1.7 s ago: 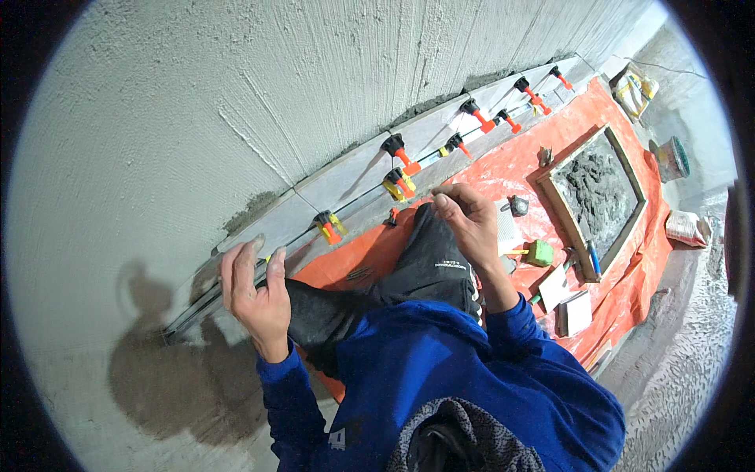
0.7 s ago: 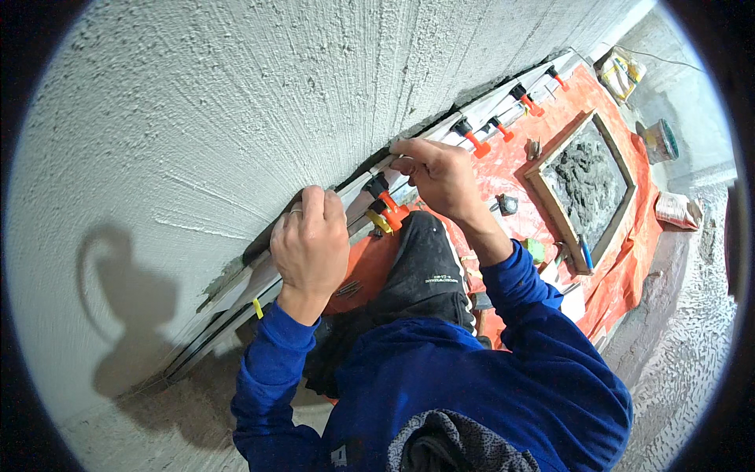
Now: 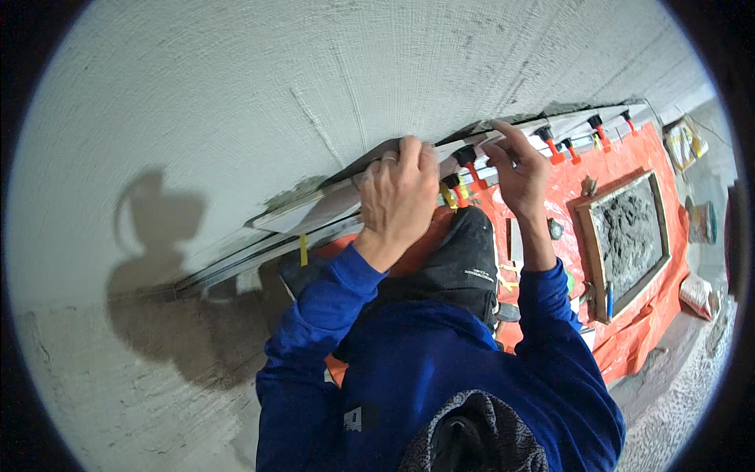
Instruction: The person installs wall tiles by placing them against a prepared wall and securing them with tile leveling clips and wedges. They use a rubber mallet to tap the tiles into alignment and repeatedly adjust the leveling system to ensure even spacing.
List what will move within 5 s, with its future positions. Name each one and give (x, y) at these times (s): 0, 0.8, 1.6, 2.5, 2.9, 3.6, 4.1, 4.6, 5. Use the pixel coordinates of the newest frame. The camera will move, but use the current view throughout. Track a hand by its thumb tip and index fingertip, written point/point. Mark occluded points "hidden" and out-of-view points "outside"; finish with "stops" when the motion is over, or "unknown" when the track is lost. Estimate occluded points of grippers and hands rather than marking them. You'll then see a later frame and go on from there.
left hand: (425, 166)/(425, 156) (282, 235)/(273, 239) (283, 233)/(277, 237) (357, 190)/(347, 170) (352, 195)/(343, 176) (357, 193)/(347, 170) (409, 179)/(405, 149) (428, 220)/(424, 198) (399, 272)/(389, 268)
right hand: (488, 149)/(490, 127) (408, 238)/(411, 231) (401, 212)/(405, 197) (429, 227)/(456, 172) (427, 226)/(451, 171) (437, 228)/(450, 172) (467, 211)/(470, 160) (456, 207)/(465, 159) (476, 207)/(482, 168)

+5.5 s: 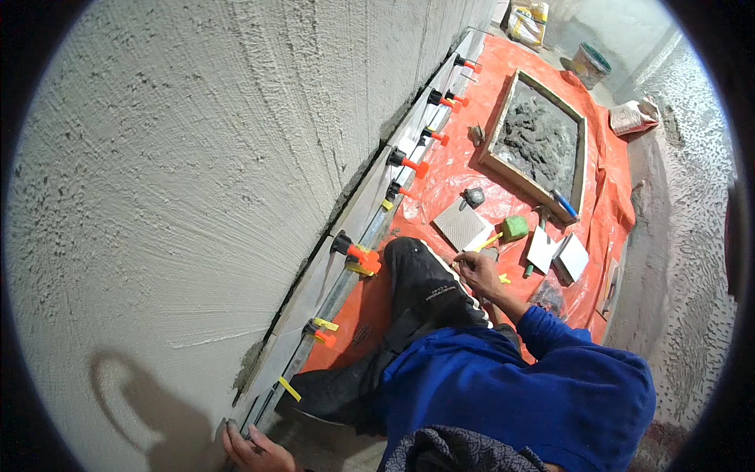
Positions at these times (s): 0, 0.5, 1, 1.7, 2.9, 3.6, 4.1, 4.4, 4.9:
left hand: (251, 429)/(227, 421) (229, 445)/(224, 439) (196, 464)/(201, 465) outside (280, 409)/(263, 401) (258, 349)/(239, 340) (248, 328)/(238, 313) (253, 331)/(241, 321) (254, 395)/(239, 388)
right hand: (461, 266)/(455, 261) (463, 274)/(458, 268) (463, 278)/(461, 274) (482, 282)/(477, 279) (468, 178)/(452, 157) (286, 304)/(268, 301) (275, 302)/(262, 303) (272, 309)/(257, 308) (295, 312)/(280, 309)

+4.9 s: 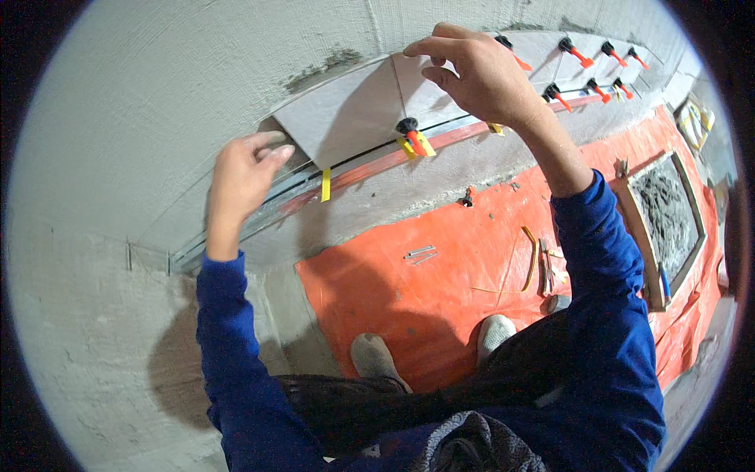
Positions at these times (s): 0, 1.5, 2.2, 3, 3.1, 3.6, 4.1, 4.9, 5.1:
left hand: (288, 150)/(279, 142) (294, 131)/(289, 135) (291, 128)/(287, 131) (283, 179)/(278, 168) (273, 176)/(269, 167) (229, 156)/(228, 147) (233, 135)/(230, 123) (287, 128)/(284, 117) (377, 190)/(379, 184)
right hand: (421, 68)/(411, 54) (421, 25)/(406, 15) (399, 40)/(389, 36) (471, 191)/(479, 175) (470, 199)/(473, 183) (467, 194)/(477, 180) (468, 159)/(482, 103) (433, 152)/(434, 99) (426, 91)/(417, 71)

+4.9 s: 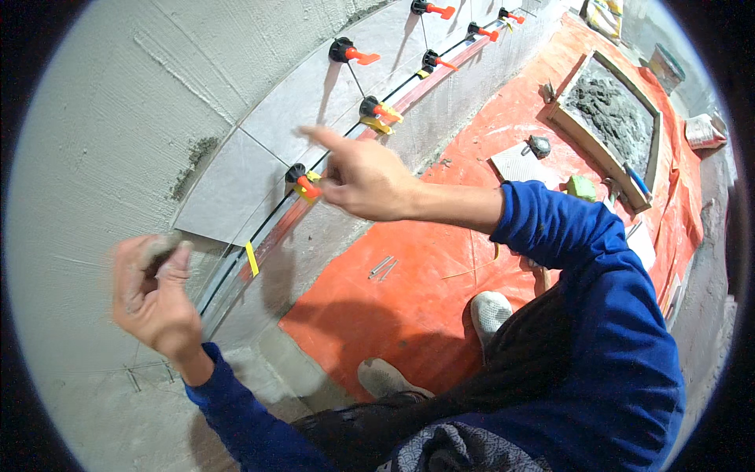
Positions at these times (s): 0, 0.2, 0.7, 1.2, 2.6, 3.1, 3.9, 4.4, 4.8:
left hand: (180, 245)/(172, 238) (288, 250)/(289, 244) (411, 158)/(414, 162) (380, 153)/(399, 146) (388, 171)/(403, 165) (390, 174)/(402, 169) (418, 181)/(419, 181) (424, 176)/(428, 185) (417, 182)/(421, 190)
right hand: (323, 190)/(306, 135) (251, 168)/(238, 150) (280, 280)/(283, 261) (385, 145)/(387, 135) (365, 166)/(388, 114) (363, 161)/(389, 114) (376, 150)/(384, 113) (405, 216)/(402, 199) (476, 93)/(480, 90)

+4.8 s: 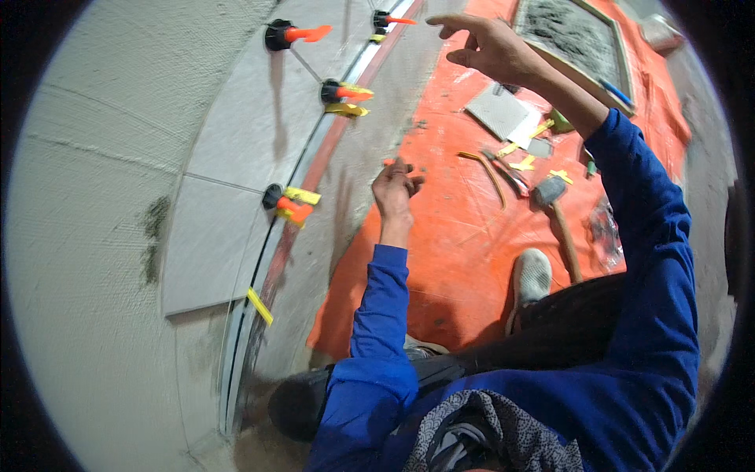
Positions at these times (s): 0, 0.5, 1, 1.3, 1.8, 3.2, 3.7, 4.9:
black and orange tile leveler: (390, 165) (390, 165) (390, 165) (390, 165) (390, 165) (343, 193) (346, 205) (329, 215)
left hand: (403, 156)/(408, 163) (362, 193)/(347, 171) (160, 254)/(147, 249) (162, 283)/(142, 281) (325, 252)/(309, 236) (333, 229)/(308, 190) (338, 249)/(307, 197) (312, 238)/(313, 202)
right hand: (443, 43)/(445, 39) (384, 84)/(384, 82) (381, 141)/(378, 132) (356, 166)/(351, 158) (435, 158)/(414, 147) (371, 207)/(367, 185) (380, 244)/(371, 232) (366, 233)/(353, 218)

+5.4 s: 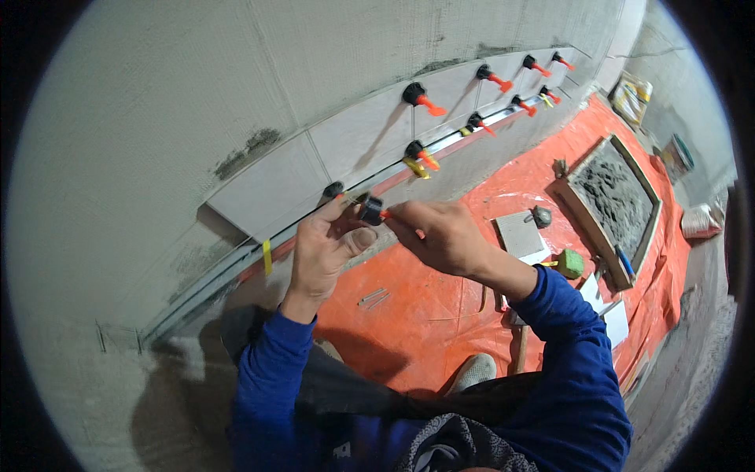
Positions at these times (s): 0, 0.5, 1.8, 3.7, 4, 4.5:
black and orange tile leveler: (376, 212) (366, 173) (355, 151) (341, 147) stops
left hand: (371, 233)/(369, 200) (234, 209)/(218, 188) (219, 204)/(209, 185) (234, 219)/(226, 210) (236, 208)/(228, 201) (236, 207)/(228, 201)
right hand: (391, 230)/(392, 219) (375, 192)/(375, 181) (351, 165)/(360, 161) (336, 161)/(347, 157) stops

